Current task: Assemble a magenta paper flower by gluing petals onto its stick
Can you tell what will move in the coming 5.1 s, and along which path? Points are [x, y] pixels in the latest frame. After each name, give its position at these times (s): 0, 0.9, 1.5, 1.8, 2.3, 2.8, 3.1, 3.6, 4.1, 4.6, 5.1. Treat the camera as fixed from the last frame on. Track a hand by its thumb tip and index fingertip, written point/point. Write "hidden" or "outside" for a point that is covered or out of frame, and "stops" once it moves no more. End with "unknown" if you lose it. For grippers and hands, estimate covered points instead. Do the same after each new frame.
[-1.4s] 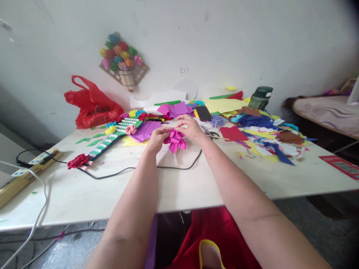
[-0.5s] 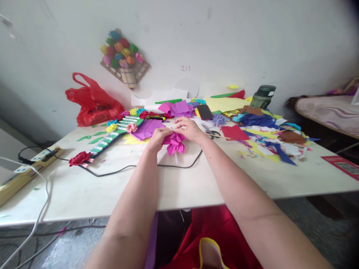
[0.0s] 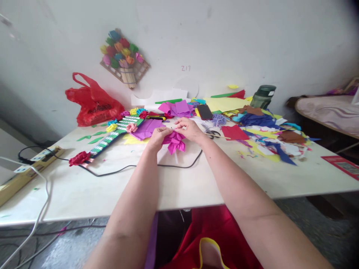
magenta paper flower: [175, 141] [174, 139] [172, 135] [172, 135] [173, 137] [174, 138] [174, 139] stops
thin wooden stick: hidden hidden hidden hidden [180, 122] [179, 127] [178, 127] [176, 130] stops
left hand: [173, 131]/[171, 134] [173, 131]/[169, 134] [167, 128]/[165, 130] [166, 128]/[165, 129] [169, 129]/[165, 133] [171, 130]/[167, 133] [172, 130]/[170, 132] [173, 132]/[172, 133] [172, 132]/[167, 135] [171, 132]/[169, 134] [172, 130]/[170, 134]
right hand: [175, 130]/[175, 132] [176, 126]/[176, 129] [199, 134]/[202, 130] [199, 130]/[200, 129] [183, 124]/[184, 129] [178, 128]/[179, 132] [178, 129]/[175, 128] [177, 131]/[172, 129] stops

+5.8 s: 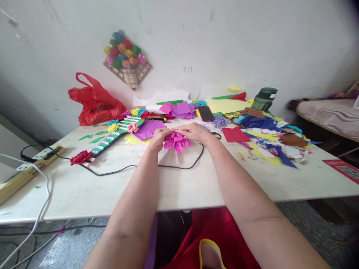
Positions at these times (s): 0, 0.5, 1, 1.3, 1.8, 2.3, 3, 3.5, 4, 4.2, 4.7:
right hand: [179, 132]/[173, 129] [177, 130]/[175, 131] [177, 130]/[175, 131] [177, 130]/[175, 131] [177, 131]/[175, 133] [177, 131]/[176, 133] [179, 130]/[175, 131] [179, 133]/[177, 135] stops

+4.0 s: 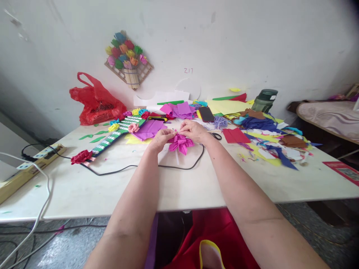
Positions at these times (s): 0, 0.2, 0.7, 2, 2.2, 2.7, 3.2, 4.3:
magenta paper flower: [181, 143] [181, 143] [180, 141] [178, 137] [179, 136] [179, 135] [180, 134] [178, 137]
thin wooden stick: [179, 132] [179, 132] [178, 131] [177, 128] [178, 127] [179, 126] [179, 125] [181, 128]
left hand: [180, 134]/[174, 138] [179, 133]/[174, 138] [179, 134]/[175, 135] [175, 134]/[174, 128] [175, 136]/[174, 127] [175, 136]/[174, 126] [177, 135]/[174, 126] [175, 137]/[176, 132]
right hand: [180, 133]/[179, 135] [180, 133]/[179, 134] [180, 132]/[178, 133] [179, 129]/[178, 131] [180, 128]/[179, 130] [181, 126]/[180, 129] [181, 126]/[180, 128] [180, 129]/[179, 132]

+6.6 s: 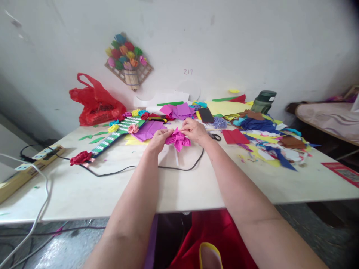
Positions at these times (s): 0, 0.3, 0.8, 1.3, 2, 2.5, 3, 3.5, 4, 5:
thin wooden stick: [182, 131] [183, 131] [184, 132] [184, 130] [183, 129] [184, 129] [183, 129] [183, 131] [182, 130] [191, 125]
right hand: [181, 131]/[179, 133] [181, 132]/[177, 132] [182, 133]/[178, 133] [182, 131]/[177, 132] [181, 131]/[177, 131] [182, 131]/[177, 130] [181, 131]/[177, 130] [180, 132]/[176, 131] [180, 131]/[178, 129] [194, 127]/[193, 129]

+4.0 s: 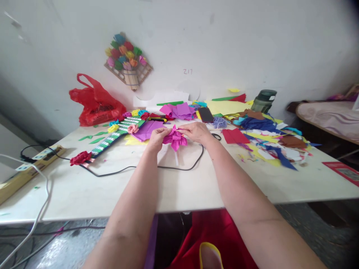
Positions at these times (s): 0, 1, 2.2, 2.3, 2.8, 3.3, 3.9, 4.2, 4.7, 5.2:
magenta paper flower: [176, 138] [175, 136] [175, 136] [175, 136] [177, 136] [176, 136] [176, 138] [176, 138] [173, 135] [170, 131]
thin wooden stick: [182, 129] [191, 125] [232, 142] stops
left hand: [173, 130]/[171, 132] [172, 129]/[170, 132] [175, 128]/[173, 130] [176, 129]/[174, 130] [178, 129]/[175, 131] [175, 129]/[174, 131] [173, 130]/[172, 132] [173, 131]/[172, 132] [168, 129]/[168, 130] [164, 127]/[164, 128]
right hand: [180, 131]/[177, 129] [193, 127]/[193, 129] [178, 128]/[180, 133] [178, 128]/[180, 133] [178, 129]/[181, 132] [179, 130]/[179, 131] [177, 131]/[180, 133] [178, 131]/[180, 133] [188, 138]/[185, 131] [191, 139]/[188, 134]

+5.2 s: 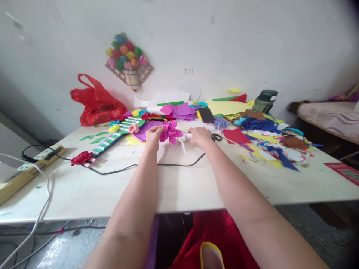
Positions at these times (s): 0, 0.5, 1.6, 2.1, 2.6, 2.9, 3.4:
magenta paper flower: [171, 132] [170, 134] [172, 137] [172, 138] [171, 137] [171, 136] [161, 128]
white hot glue gun: [187, 137] [196, 116] [186, 123] [186, 123] [186, 123] [190, 115] [191, 120]
left hand: [165, 128]/[164, 128] [165, 129]/[164, 129] [169, 130]/[168, 131] [169, 130]/[168, 130] [168, 130]/[168, 131] [167, 129]/[166, 131] [153, 125]/[152, 127]
right hand: [192, 139]/[189, 134] [195, 127]/[196, 127] [188, 131]/[189, 126] [187, 131]/[189, 127] [187, 131]/[189, 127] [188, 125]/[193, 128] [192, 127]/[192, 123]

